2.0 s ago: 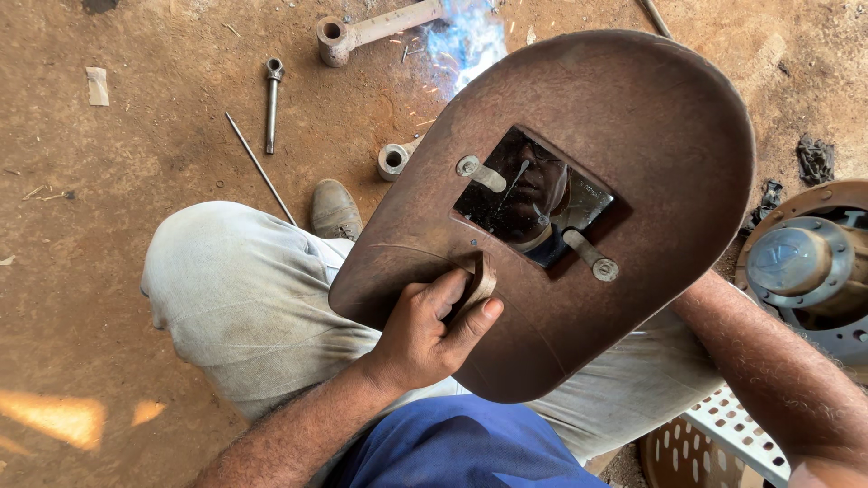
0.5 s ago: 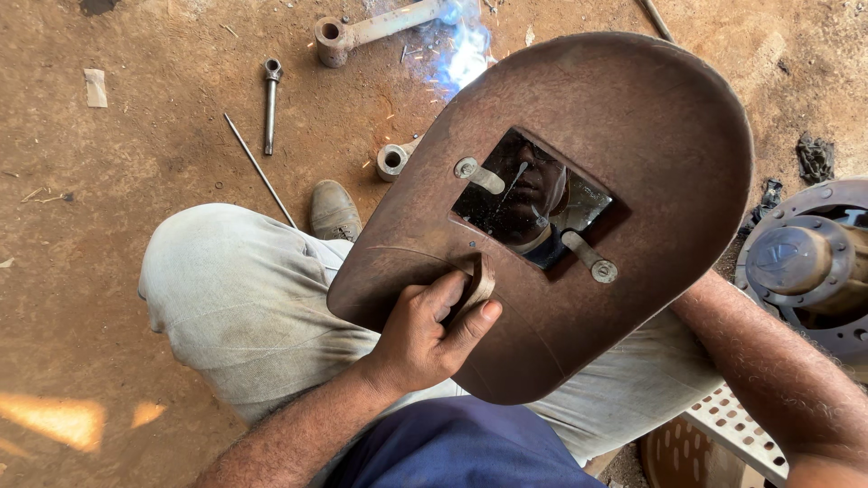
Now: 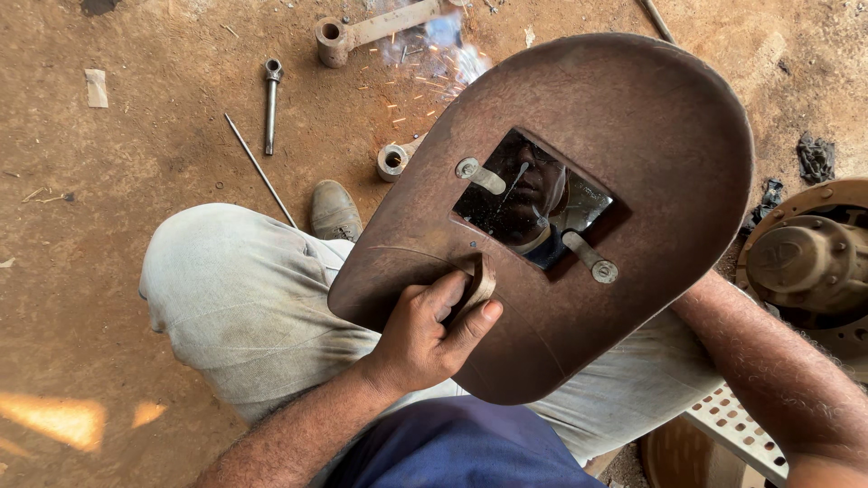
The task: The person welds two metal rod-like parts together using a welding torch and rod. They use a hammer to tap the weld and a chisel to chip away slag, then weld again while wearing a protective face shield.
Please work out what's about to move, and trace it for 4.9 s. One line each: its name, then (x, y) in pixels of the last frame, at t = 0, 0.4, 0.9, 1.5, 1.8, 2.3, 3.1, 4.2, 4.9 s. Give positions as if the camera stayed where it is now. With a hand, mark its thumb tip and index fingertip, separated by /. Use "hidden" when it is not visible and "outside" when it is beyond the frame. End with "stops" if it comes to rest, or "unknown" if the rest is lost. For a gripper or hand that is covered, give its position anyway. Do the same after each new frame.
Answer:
brown handheld welding shield: (548, 211) (547, 211) (546, 212) (546, 214) (546, 212) (548, 213) (244, 101) (310, 70) (326, 55)
welding electrode holder with rod: hidden hidden hidden hidden hidden hidden (692, 118) (613, 135) (680, 115)
left hand: (495, 310)/(487, 301) (495, 310)/(487, 303) (495, 311)/(490, 298) (496, 311)/(490, 298) (495, 312)/(488, 302) (496, 311)/(490, 301) (333, 233)/(339, 194) (352, 171)/(364, 139) (372, 147)/(378, 128)

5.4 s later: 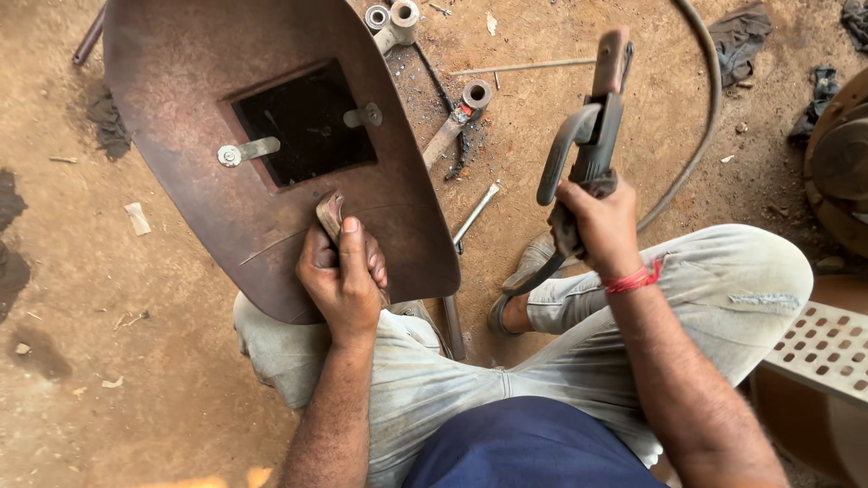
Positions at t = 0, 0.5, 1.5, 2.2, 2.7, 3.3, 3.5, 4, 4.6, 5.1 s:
brown handheld welding shield: (282, 149) (325, 166) (351, 161) (521, 202) stops
welding electrode holder with rod: (591, 146) (609, 189) (601, 187) hidden hidden hidden hidden hidden hidden hidden
left hand: (351, 221)/(358, 203) (381, 248)/(388, 229) (394, 246)/(401, 222) (491, 283)/(477, 293) (491, 284)/(477, 294) (489, 282)/(476, 292) (490, 282)/(477, 291) (491, 284)/(477, 295) stops
right hand: (561, 184)/(570, 194) (573, 219)/(579, 232) (566, 217)/(570, 227) (586, 217)/(573, 202) (582, 208)/(567, 196) (591, 213)/(574, 205) (589, 213)/(571, 206) (583, 202)/(565, 190) (582, 199)/(565, 186) (588, 209)/(572, 196)

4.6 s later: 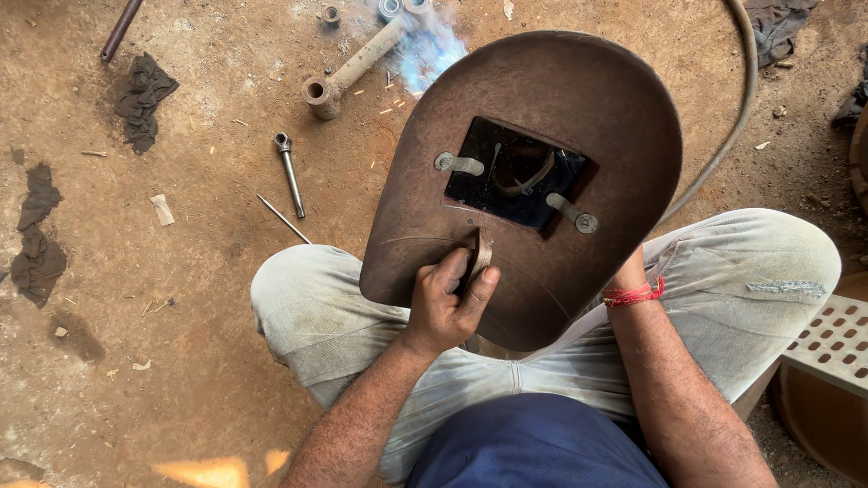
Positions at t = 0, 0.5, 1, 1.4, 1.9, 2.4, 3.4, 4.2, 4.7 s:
right hand: (594, 184)/(577, 171) (600, 194)/(585, 182) (610, 201)/(589, 194) (607, 200)/(589, 194) (606, 200)/(587, 194) (604, 200)/(586, 194) (600, 198)/(584, 194) stops

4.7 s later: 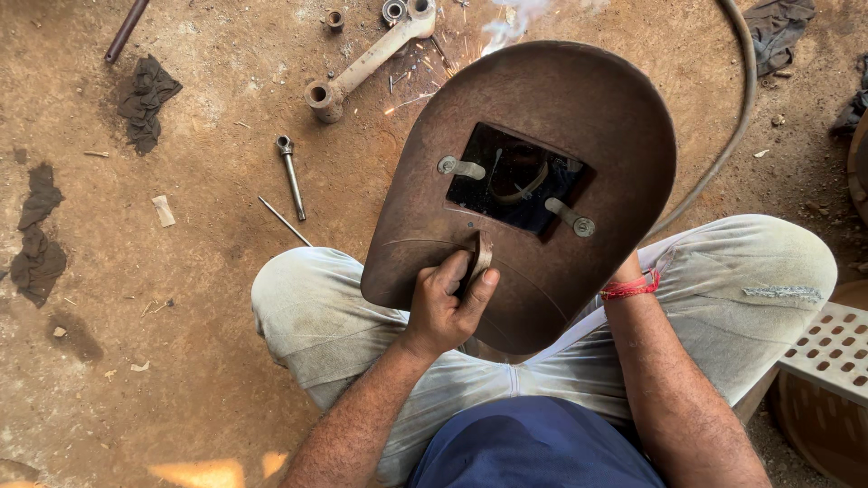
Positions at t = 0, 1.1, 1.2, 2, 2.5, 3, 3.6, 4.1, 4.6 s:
right hand: (598, 195)/(584, 192) (594, 192)/(584, 190) (594, 192)/(584, 190) (592, 190)/(582, 189) (592, 186)/(583, 185) (595, 178)/(586, 179) stops

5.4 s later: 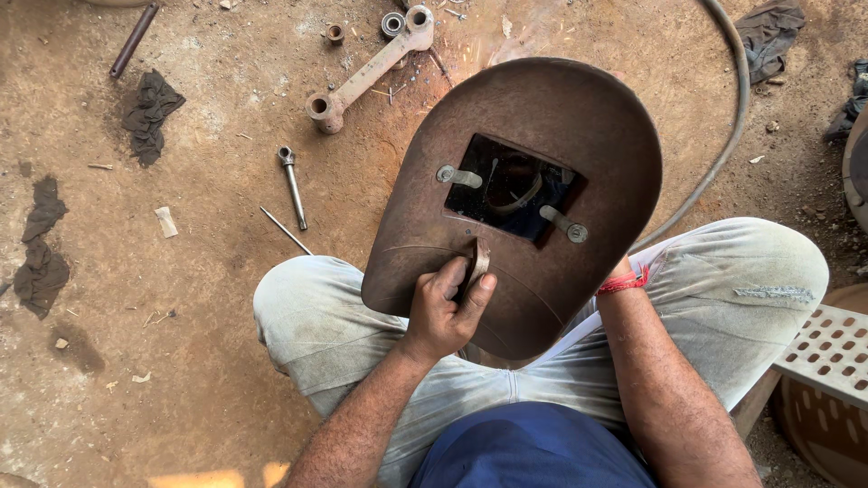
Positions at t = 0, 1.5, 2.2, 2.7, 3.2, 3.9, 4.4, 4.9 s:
brown handheld welding shield: (515, 202) (513, 203) (514, 202) (511, 203) (510, 202) (510, 202) (439, 172) (332, 162)
welding electrode holder with rod: hidden hidden hidden hidden hidden hidden (591, 135) (613, 134)
left hand: (492, 279)/(479, 292) (491, 278)/(478, 292) (491, 277)/(476, 294) (490, 277)/(474, 292) (488, 276)/(476, 290) (488, 276)/(474, 291) (439, 246)/(446, 249) (367, 228)/(382, 217)
right hand: (581, 180)/(578, 183) (574, 176)/(573, 180) (571, 173)/(571, 179) (569, 171)/(570, 177) (565, 170)/(567, 177) (560, 169)/(562, 176) (564, 160)/(567, 168) (566, 163)/(573, 174)

